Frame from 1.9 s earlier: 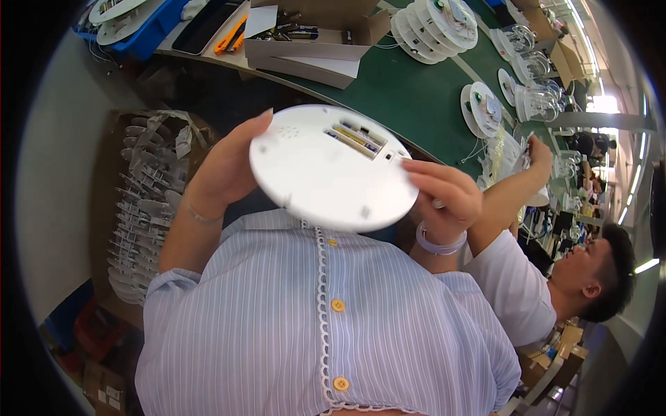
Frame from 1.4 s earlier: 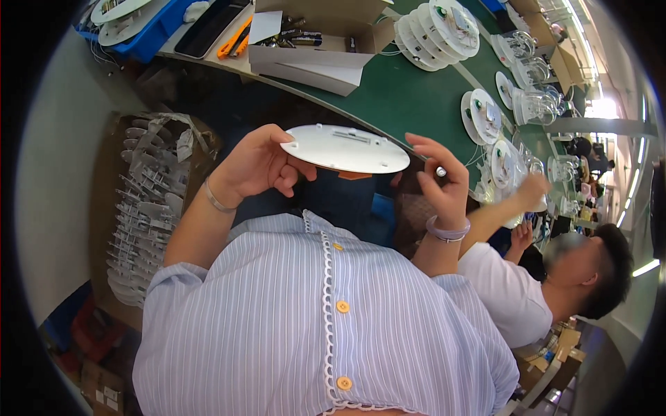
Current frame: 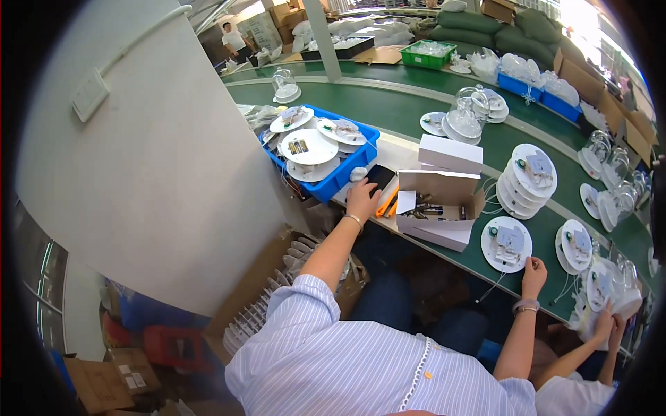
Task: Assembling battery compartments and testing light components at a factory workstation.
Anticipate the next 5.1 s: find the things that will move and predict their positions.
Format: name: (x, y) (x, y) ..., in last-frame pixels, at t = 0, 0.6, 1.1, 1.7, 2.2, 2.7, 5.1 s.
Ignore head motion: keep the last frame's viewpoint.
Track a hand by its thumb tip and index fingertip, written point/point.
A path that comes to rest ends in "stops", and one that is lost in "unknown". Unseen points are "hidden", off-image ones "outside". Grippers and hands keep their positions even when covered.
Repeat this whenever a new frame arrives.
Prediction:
white round lamp base: hidden hidden hidden hidden (318, 280) (330, 252) (422, 314)
gold and blue AA battery: hidden (531, 263) (529, 261) hidden hidden (465, 305) hidden
left hand: (380, 192)/(377, 185) (410, 199)/(393, 180) (392, 184)/(394, 181) (311, 290)/(312, 286) (329, 307)/(331, 302) (308, 269)/(307, 264) (414, 307)/(420, 296)
right hand: (529, 258)/(528, 260) (526, 258)/(529, 254) (525, 258)/(527, 255) (544, 255)/(551, 248) (529, 284)/(538, 279) (475, 295)/(474, 285) (427, 298)/(418, 287)

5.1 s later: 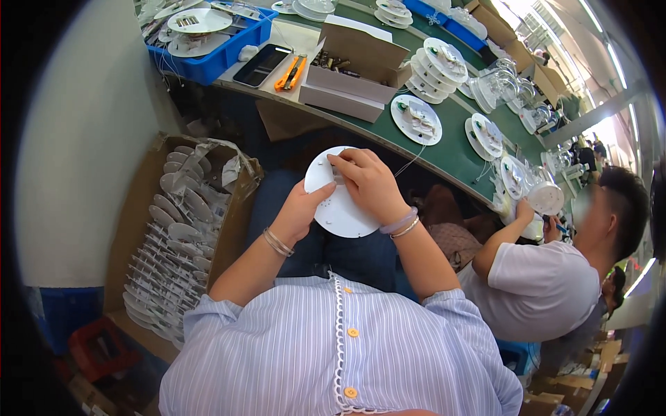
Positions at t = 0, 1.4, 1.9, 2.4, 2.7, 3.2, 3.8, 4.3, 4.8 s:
white round lamp base: (344, 192) (355, 175) (324, 165) (313, 152) (307, 145) (330, 154) (320, 149) (315, 124) (319, 128)
gold and blue AA battery: hidden (357, 149) (321, 138) (304, 129) (294, 124) (321, 128) (316, 127) (313, 102) (310, 103)
gold and blue AA battery: hidden hidden hidden hidden (350, 57) (333, 132) (319, 136) (314, 110) (313, 112)
left hand: (334, 185)/(335, 174) (341, 143)/(341, 138) (304, 139)/(304, 133) unknown
right hand: (348, 172)/(336, 158) (385, 175)/(386, 176) (351, 159)/(355, 158) (362, 71)/(357, 63) (360, 65)/(356, 57) (334, 140)/(332, 127) (326, 136)/(331, 115) (326, 101)/(332, 85) (344, 71)/(349, 67)

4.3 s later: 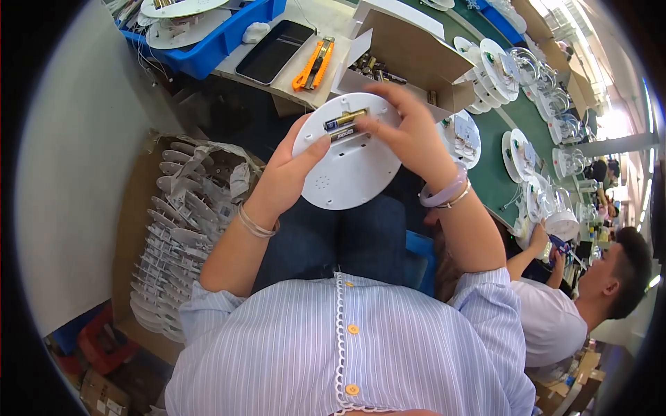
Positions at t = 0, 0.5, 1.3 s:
left hand: (324, 140)/(329, 119) (321, 132)/(329, 119) (335, 129)/(338, 115)
right hand: (363, 120)/(371, 95) (385, 73)/(390, 65) (358, 144)/(355, 129)

